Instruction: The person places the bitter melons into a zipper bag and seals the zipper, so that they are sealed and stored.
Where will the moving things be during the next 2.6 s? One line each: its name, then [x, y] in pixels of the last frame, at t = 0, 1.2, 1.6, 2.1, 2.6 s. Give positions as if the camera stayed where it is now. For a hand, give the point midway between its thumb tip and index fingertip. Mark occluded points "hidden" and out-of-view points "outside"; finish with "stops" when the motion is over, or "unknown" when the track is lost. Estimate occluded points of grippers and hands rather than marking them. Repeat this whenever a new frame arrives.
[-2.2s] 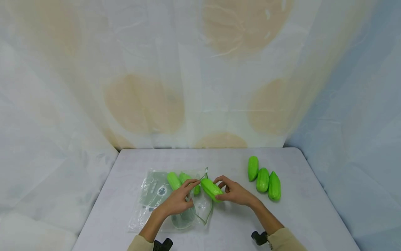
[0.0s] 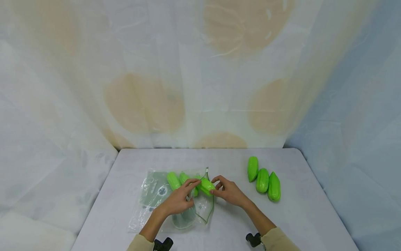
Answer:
green bitter melon: [204, 185] [198, 181] [197, 180] stops

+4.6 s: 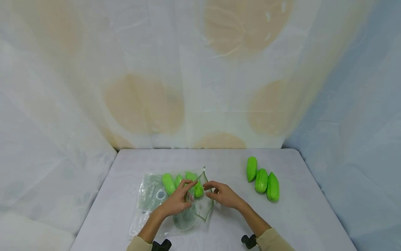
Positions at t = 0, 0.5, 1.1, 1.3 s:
right hand: [206, 190] [216, 186] [243, 179] [252, 179]

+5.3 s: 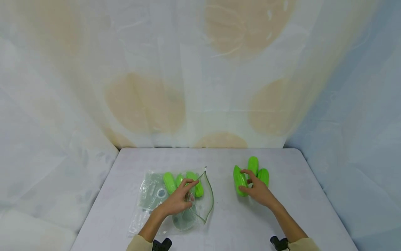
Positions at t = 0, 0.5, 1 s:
green bitter melon: [240, 181] [219, 192] [211, 192]
right hand: [240, 179] [221, 190] [212, 191]

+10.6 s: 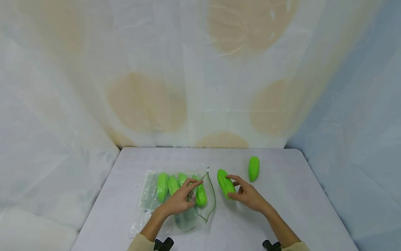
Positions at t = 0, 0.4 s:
green bitter melon: [226, 184] [220, 190]

